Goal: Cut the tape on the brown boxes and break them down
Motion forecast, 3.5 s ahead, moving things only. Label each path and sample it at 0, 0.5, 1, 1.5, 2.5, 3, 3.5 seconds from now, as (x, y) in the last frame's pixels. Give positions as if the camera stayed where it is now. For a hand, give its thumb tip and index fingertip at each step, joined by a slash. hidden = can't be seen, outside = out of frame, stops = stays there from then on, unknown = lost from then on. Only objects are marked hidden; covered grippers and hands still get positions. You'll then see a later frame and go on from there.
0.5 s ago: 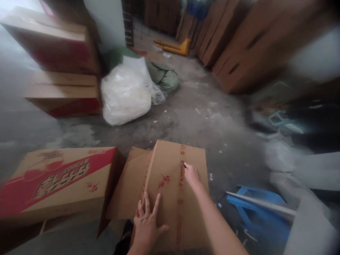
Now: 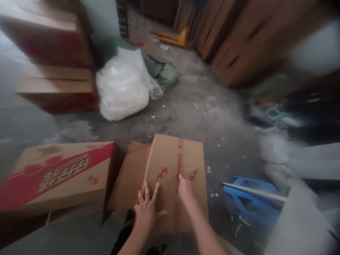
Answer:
dark utility knife: (180, 176) (180, 210) (190, 244) (188, 237) (178, 235) (171, 238) (181, 224)
left hand: (163, 210)/(159, 184) (166, 208)/(159, 184) (169, 207)/(160, 181) (167, 203)/(161, 180) (160, 206)/(170, 180) (159, 206)/(169, 180) (164, 195)/(169, 180)
right hand: (183, 183)/(180, 175) (186, 227)/(181, 211) outside/(190, 239) (188, 247)/(190, 233) (175, 246)/(180, 235) (171, 247)/(175, 234) (184, 222)/(181, 212)

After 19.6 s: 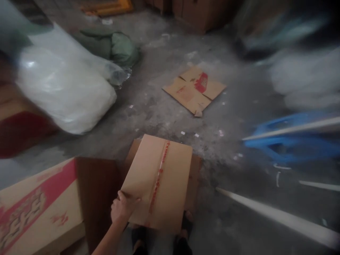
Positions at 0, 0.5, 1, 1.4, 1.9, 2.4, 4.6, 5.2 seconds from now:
dark utility knife: hidden hidden (162, 171) (163, 174) (165, 161) (168, 150) (171, 147) (168, 140)

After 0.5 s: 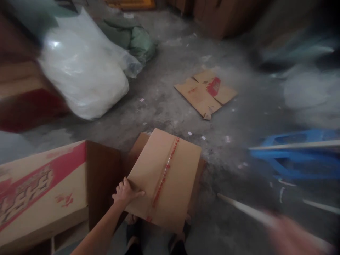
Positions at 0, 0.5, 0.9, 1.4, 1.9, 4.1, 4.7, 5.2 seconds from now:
dark utility knife: hidden (169, 167) (169, 169) (173, 157) (176, 147) (181, 143) (178, 136) (179, 138)
left hand: (143, 191)/(125, 178) (142, 192)/(127, 178) (144, 193)/(128, 179) (143, 192)/(128, 179) (144, 193)/(128, 180) (143, 190)/(127, 179) (138, 195)/(124, 182) (138, 196)/(124, 182)

